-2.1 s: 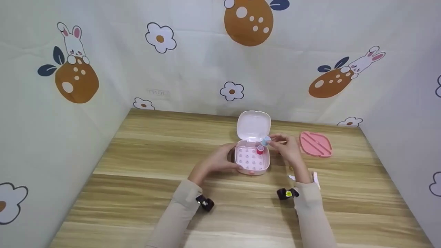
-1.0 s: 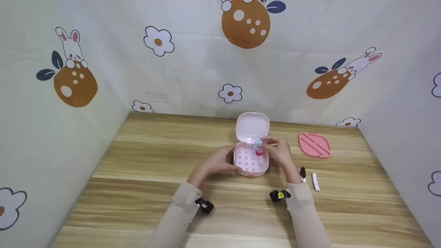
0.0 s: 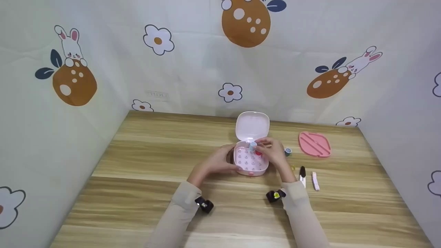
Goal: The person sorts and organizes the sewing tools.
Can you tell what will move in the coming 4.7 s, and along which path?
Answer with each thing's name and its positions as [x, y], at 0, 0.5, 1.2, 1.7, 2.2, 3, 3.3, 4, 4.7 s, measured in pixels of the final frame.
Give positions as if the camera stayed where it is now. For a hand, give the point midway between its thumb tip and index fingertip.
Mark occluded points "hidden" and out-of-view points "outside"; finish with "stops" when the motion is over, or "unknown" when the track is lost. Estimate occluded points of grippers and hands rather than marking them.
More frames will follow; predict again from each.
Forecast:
right hand: [254, 147] [253, 149] [253, 151] [253, 151] [254, 150] [263, 145] [268, 147] [275, 148] [283, 148]

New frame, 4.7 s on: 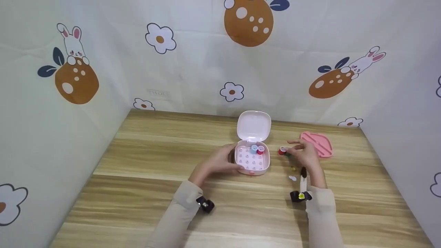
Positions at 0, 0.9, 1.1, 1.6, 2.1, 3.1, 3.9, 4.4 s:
dark green thread spool: [289, 153] [288, 152] [288, 152] [288, 152] [289, 152] [290, 146] [281, 143] [272, 144]
right hand: [284, 148] [288, 152] [288, 153] [289, 154] [288, 154] [291, 148] [280, 144] [272, 144]

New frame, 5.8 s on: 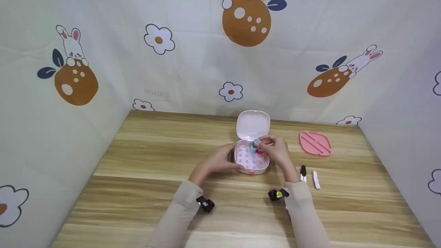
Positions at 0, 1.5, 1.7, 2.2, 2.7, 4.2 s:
dark green thread spool: [256, 144] [247, 145] stops
right hand: [256, 145] [246, 147] [247, 148] [246, 148] [246, 149] [260, 146]

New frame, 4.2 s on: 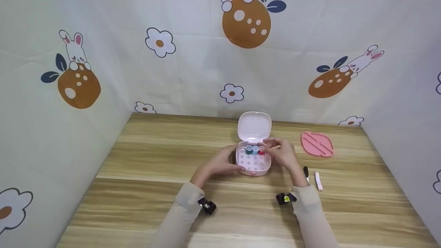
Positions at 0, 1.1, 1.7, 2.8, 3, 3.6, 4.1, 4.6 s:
red thread spool: [283, 151] [283, 151] [283, 151] [283, 151] [283, 151] [284, 149] [283, 146] [278, 143]
right hand: [261, 147] [278, 147] [282, 149] [283, 153] [283, 153] [284, 152] [283, 148] [279, 144]

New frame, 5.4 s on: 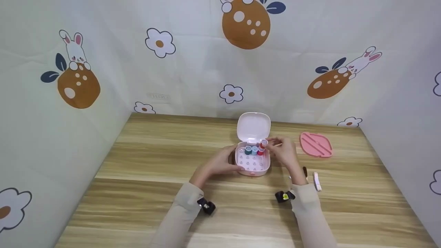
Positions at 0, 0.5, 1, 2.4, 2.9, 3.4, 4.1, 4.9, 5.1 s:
red thread spool: [263, 145] [254, 145] [249, 146] [242, 147] stops
right hand: [264, 145] [254, 146] [248, 147] [241, 148] [240, 149] [240, 150] [240, 151] [246, 150] [249, 149]

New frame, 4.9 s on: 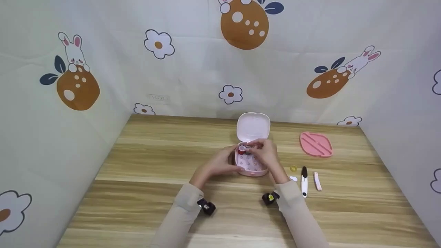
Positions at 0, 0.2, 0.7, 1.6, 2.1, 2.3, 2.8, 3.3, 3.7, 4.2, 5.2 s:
right hand: [246, 150] [249, 150] [256, 149] [279, 148] [288, 148] [292, 148] [303, 145] [314, 147] [318, 147] stops

